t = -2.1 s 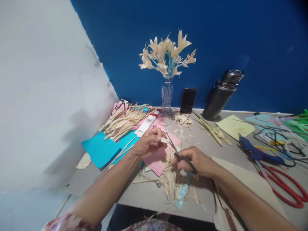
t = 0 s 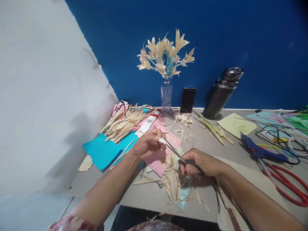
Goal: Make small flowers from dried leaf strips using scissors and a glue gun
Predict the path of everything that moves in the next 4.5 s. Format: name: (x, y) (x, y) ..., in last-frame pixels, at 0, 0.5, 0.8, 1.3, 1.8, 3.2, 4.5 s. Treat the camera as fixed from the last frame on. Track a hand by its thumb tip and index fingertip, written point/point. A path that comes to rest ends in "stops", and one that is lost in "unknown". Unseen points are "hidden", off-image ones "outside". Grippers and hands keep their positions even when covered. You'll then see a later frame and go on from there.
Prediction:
black-handled scissors: (181, 158) (182, 172) (182, 170) (182, 170) (183, 173) (183, 158) (183, 168)
small dried leaf petal piece: (162, 141) (160, 155) (162, 155) (161, 155) (163, 149) (164, 143) (163, 153)
left hand: (161, 139)/(157, 141) (161, 152)/(157, 152) (162, 152)/(158, 152) (162, 152)/(158, 152) (161, 147)/(158, 148) (163, 143)/(159, 143) (163, 151)/(160, 151)
right hand: (184, 171)/(186, 177) (187, 193)/(190, 188) (185, 188)/(190, 186) (183, 187)/(191, 186) (184, 190)/(188, 187) (183, 171)/(186, 176) (186, 185)/(192, 185)

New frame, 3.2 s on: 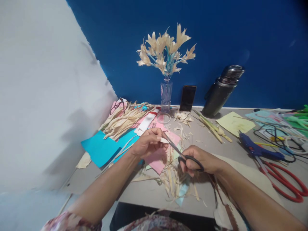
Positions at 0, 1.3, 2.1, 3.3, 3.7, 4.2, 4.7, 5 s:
black-handled scissors: (182, 155) (182, 165) (182, 165) (183, 168) (184, 148) (182, 155) stops
small dried leaf petal piece: (164, 140) (162, 150) (161, 149) (161, 151) (162, 137) stops
left hand: (163, 140)/(159, 140) (163, 148)/(159, 148) (160, 148)/(157, 147) (161, 150)/(158, 149) (160, 137)/(157, 137) stops
right hand: (182, 168)/(185, 173) (185, 182)/(190, 182) (182, 180)/(193, 179) (180, 182)/(194, 180) (184, 160)/(186, 165) (186, 167)/(188, 172) (183, 168)/(189, 172) (182, 169)/(189, 172)

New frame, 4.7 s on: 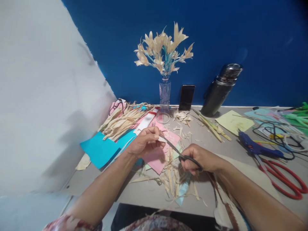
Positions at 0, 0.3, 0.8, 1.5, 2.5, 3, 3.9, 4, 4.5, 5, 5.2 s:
black-handled scissors: (181, 155) (181, 155) (181, 156) (190, 136) (192, 137) (190, 137) (188, 139) (187, 139) (173, 149) (174, 149) (175, 146)
small dried leaf petal piece: (162, 139) (162, 139) (161, 140) (170, 139) (177, 143) (176, 142) (176, 142) (175, 141) (165, 136) stops
left hand: (161, 138)/(157, 138) (161, 138)/(156, 139) (160, 138)/(157, 139) (171, 139)/(166, 141) (179, 146)/(173, 146) (179, 145)/(173, 144) (179, 144)/(173, 145) (178, 144)/(172, 144) (168, 140)/(164, 140) stops
right hand: (182, 168)/(189, 172) (181, 169)/(188, 172) (181, 168)/(192, 173) (179, 146)/(179, 141) (179, 143)/(182, 140) (177, 145)/(180, 142) (174, 147)/(179, 143) (174, 148)/(178, 145) (170, 155)/(176, 168) (170, 156)/(180, 169) (172, 152)/(178, 164)

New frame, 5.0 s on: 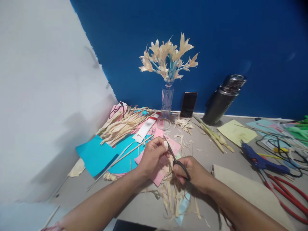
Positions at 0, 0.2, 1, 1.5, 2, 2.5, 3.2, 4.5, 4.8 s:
black-handled scissors: (175, 159) (177, 157) (195, 147) (176, 162) (176, 164) (176, 164) (176, 164) (181, 157) (191, 150)
small dried leaf petal piece: (166, 144) (166, 144) (179, 154) (166, 148) (165, 147) (165, 147) (164, 147) (166, 147) (176, 156)
left hand: (169, 150)/(165, 149) (168, 150)/(164, 148) (180, 156)/(174, 156) (166, 148)/(162, 148) (165, 148)/(161, 147) (165, 147)/(161, 148) (164, 147)/(160, 147) (167, 149)/(163, 150) (176, 155)/(171, 156)
right hand: (171, 168)/(182, 183) (174, 163)/(180, 177) (180, 153)/(184, 151) (172, 171)/(178, 183) (172, 172)/(180, 184) (172, 173)/(180, 184) (172, 174)/(186, 186) (174, 167)/(181, 176) (177, 160)/(180, 154)

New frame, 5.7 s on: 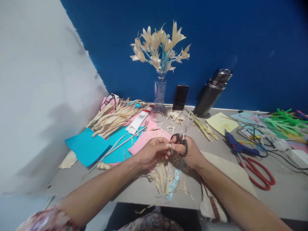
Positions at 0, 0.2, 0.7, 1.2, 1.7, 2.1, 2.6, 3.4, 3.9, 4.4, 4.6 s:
black-handled scissors: (183, 138) (187, 137) (195, 122) (216, 101) (203, 105) (203, 105) (199, 111) (198, 116) (199, 126) (192, 131) (197, 137)
small dried leaf petal piece: (170, 146) (170, 144) (166, 137) (172, 112) hidden hidden hidden hidden hidden hidden hidden
left hand: (172, 147)/(169, 148) (167, 140)/(167, 145) (166, 136)/(162, 140) (172, 116)/(169, 117) (161, 135)/(163, 138) (160, 131)/(160, 134) (186, 120)/(187, 117) (174, 132)/(172, 127) (177, 131)/(179, 132) (169, 159)/(165, 140) (178, 181)/(178, 167)
right hand: (169, 148)/(172, 144) (171, 145)/(174, 142) (175, 137)/(177, 136) (192, 124)/(192, 128) (185, 127)/(188, 130) (185, 128)/(187, 131) (182, 133)/(183, 137) (190, 126)/(188, 122) (194, 126)/(194, 124) (193, 134)/(193, 132) (201, 140)/(200, 139)

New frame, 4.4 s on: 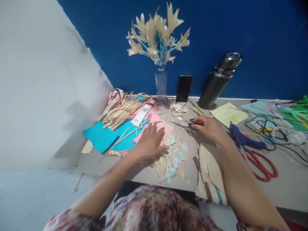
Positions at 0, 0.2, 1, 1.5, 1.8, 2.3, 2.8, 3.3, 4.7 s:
black-handled scissors: (189, 124) (194, 131) (194, 131) (194, 130) (194, 129) (189, 127) stops
pink paper sheet: (155, 133) (155, 133) (159, 152) (156, 143) (151, 139) (148, 137) stops
left hand: (167, 148)/(165, 132) (174, 167)/(175, 156) (166, 139)/(165, 142) (169, 154)/(168, 134) (171, 140)/(171, 126) (176, 140)/(174, 141) (183, 151)/(181, 149) (182, 152)/(180, 153) (153, 121)/(154, 123)
right hand: (193, 126)/(193, 124) (201, 132)/(201, 131) (200, 135)/(202, 134) (199, 135)/(201, 134) (200, 134)/(202, 134) (186, 135)/(188, 137) (182, 135)/(181, 133) (181, 137)/(179, 136) (211, 115)/(214, 113)

